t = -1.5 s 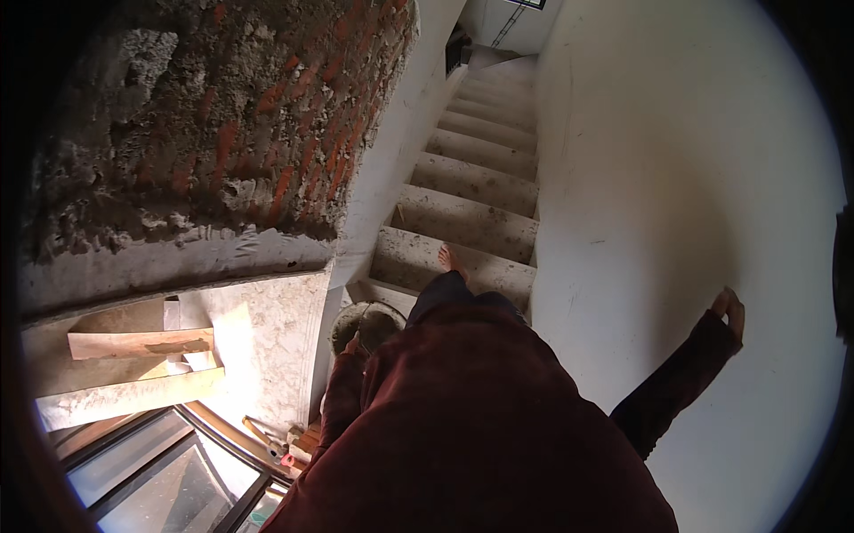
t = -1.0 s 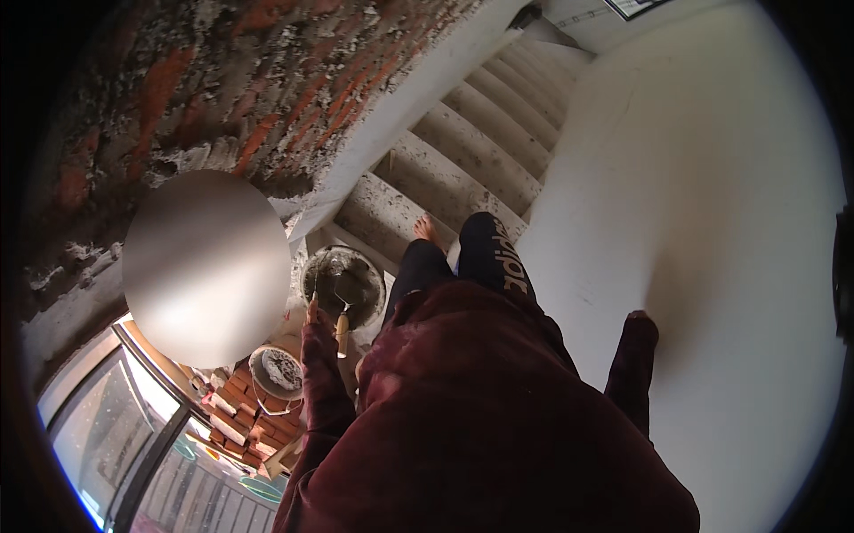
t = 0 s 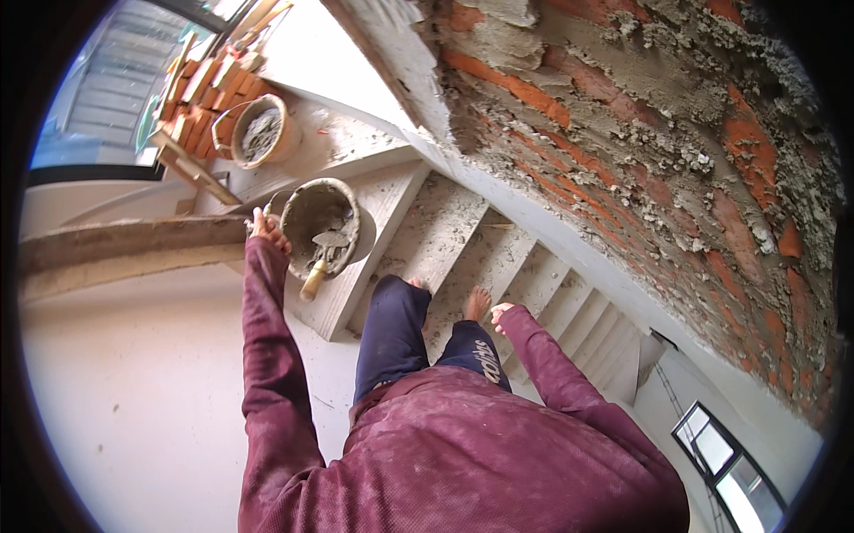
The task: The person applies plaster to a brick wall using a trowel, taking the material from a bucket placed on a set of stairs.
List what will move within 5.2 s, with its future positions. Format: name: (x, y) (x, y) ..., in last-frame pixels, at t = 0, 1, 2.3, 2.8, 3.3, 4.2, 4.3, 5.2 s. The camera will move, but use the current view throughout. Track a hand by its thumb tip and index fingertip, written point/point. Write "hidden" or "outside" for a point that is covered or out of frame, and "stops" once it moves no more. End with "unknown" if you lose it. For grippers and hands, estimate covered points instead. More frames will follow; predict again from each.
wooden-handled trowel: (324, 256) (261, 262) (444, 181) (414, 157) (413, 159) (429, 170) (433, 141) (419, 132)
left hand: (256, 208)/(270, 228) (339, 227)/(340, 218) (376, 333)/(359, 321) (383, 350)/(365, 338) (380, 354)/(359, 341) (324, 256)/(332, 253) (312, 246)/(322, 243) (300, 228)/(320, 224)
right hand: (489, 315)/(487, 310) (352, 280)/(360, 272) (515, 197)/(512, 171) (474, 173)/(485, 162) (466, 173)/(474, 160) (491, 193)/(502, 180) (483, 188)/(495, 172) (461, 174)/(472, 160)

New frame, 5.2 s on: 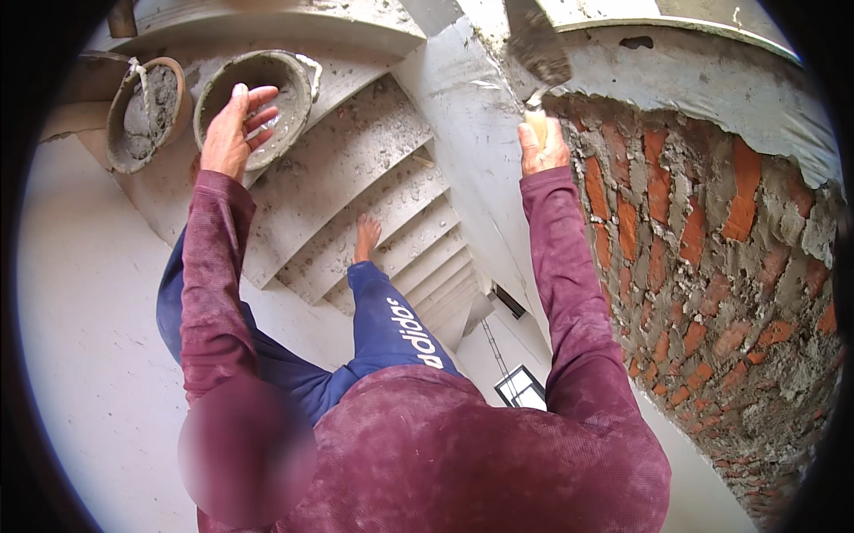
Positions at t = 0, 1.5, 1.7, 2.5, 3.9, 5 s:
wooden-handled trowel: (539, 60) (561, 112) (500, 117) (565, 132) (288, 92) (256, 109)
left hand: (237, 87)/(267, 91) (224, 368)/(181, 351) (226, 366)/(184, 348) (225, 364)/(188, 348) (119, 203)/(139, 168) (49, 232)/(67, 166)
right hand: (519, 126)/(534, 117) (534, 170)/(547, 162) (510, 172)/(524, 164) (540, 197)/(553, 186) (316, 109)/(323, 96) (276, 122)/(282, 118)

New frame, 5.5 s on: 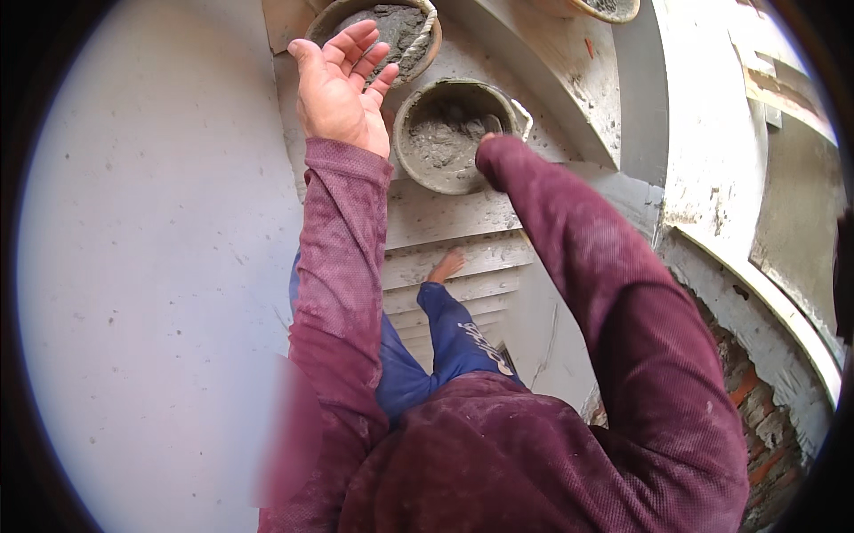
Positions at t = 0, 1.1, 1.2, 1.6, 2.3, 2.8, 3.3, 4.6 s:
wooden-handled trowel: (488, 129) (465, 152) (484, 141) (460, 162) (493, 117) (481, 143) hidden (481, 158)
left hand: (297, 44)/(373, 23) (313, 47)/(394, 24) (314, 44)/(398, 20) (317, 31)/(404, 10) (282, 36)/(367, 3) (293, 27)/outside (302, 24)/outside (298, 34)/(374, 13)
right hand: (499, 171)/(500, 165) (484, 187)/(487, 172) (505, 190)/(507, 176) (481, 182)/(481, 173) (511, 146)/(516, 144) (494, 165)/(499, 155) (488, 129)/(486, 134) (505, 196)/(503, 194)

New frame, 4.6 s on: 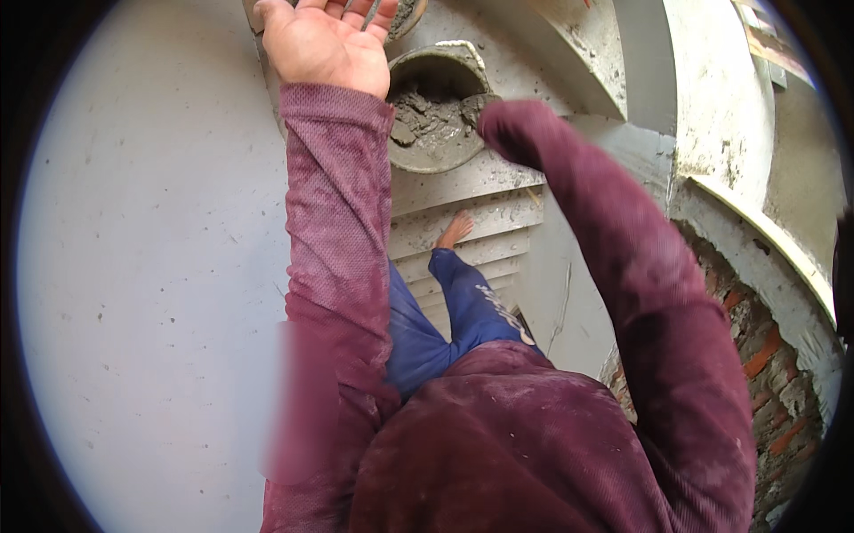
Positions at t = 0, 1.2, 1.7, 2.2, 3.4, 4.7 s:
grey plaster bucket: (434, 111) (434, 111) (434, 111) (434, 111) (434, 111) (407, 105)
wooden-handled trowel: (476, 112) (458, 105) (430, 129) (433, 128) (654, 270) (447, 104)
left hand: (261, 2)/outside outside outside (240, 33)/outside (342, 240)/(296, 202) (345, 90)/(346, 100)
right hand: (506, 149)/(504, 148) (476, 137)/(486, 132) (435, 162)/(443, 147) (440, 176)/(446, 156) (633, 292)/(645, 289) (475, 147)/(470, 133)

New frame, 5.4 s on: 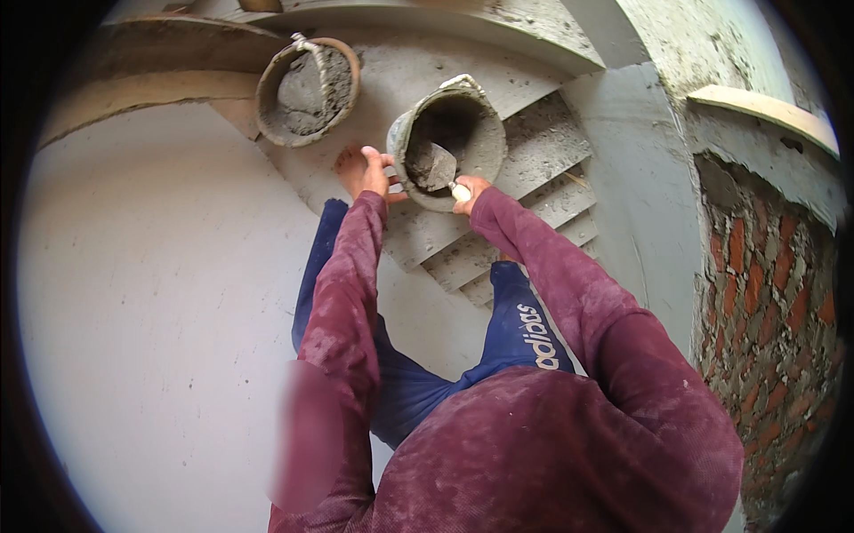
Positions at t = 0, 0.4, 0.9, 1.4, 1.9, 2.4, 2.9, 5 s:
grey plaster bucket: (450, 147) (410, 159) (410, 159) (410, 159) (410, 159) (410, 159) (442, 145) (538, 285)
wooden-handled trowel: (436, 169) (495, 197) (771, 274) (743, 210) (775, 311) (778, 285) (487, 145) (750, 293)
left hand: (366, 145)/(397, 162) (320, 145)/(350, 157) (306, 174)/(331, 148) (400, 286)/(381, 269) (399, 285)/(376, 268) (315, 132)/(322, 148) (369, 121)/(377, 133) (448, 242)/(449, 242)
right hand: (453, 204)/(454, 183) (532, 254)/(530, 229) (775, 327)/(766, 311) (720, 253)/(733, 245) (744, 330)/(756, 319) (755, 327)/(766, 312) (530, 191)/(526, 178) (750, 334)/(741, 331)

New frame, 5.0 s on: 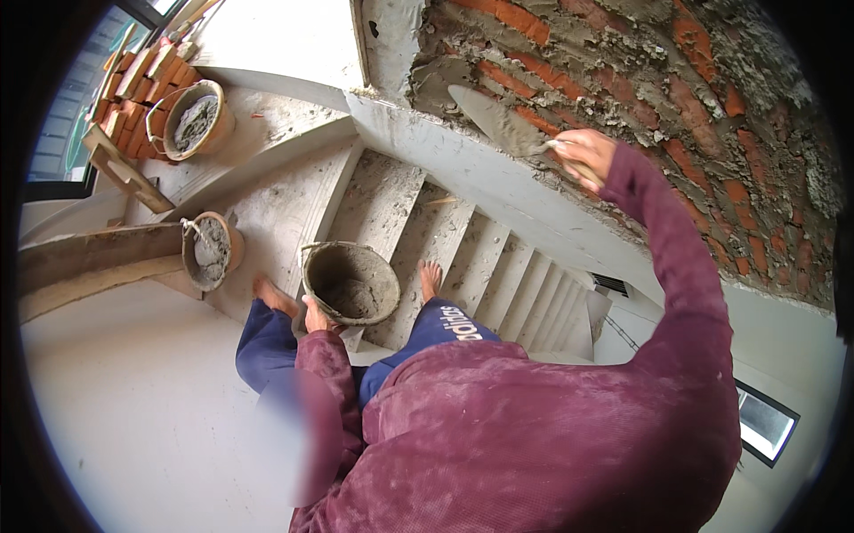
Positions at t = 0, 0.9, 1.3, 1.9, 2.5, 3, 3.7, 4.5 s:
grey plaster bucket: (351, 282) (369, 287) (373, 286) (424, 242) (469, 249) (444, 249) (363, 301) (372, 288)
wooden-handled trowel: (512, 131) (561, 136) (538, 122) (381, 247) (403, 269) (433, 264) (525, 169) (524, 159)
left hand: (306, 296)/(321, 299) (330, 297)/(329, 300) (329, 289)/(320, 293) (319, 216)/(292, 240) (382, 210)/(358, 226) (350, 251)/(342, 275) (318, 309)/(321, 326) (322, 291)/(318, 312)
right hand: (562, 155)/(558, 164) (576, 184)/(585, 167) (546, 156)/(555, 141) (407, 275)/(406, 262) (429, 304)/(423, 297) (463, 302)/(465, 285) (538, 203)/(545, 190) (545, 191)/(550, 174)

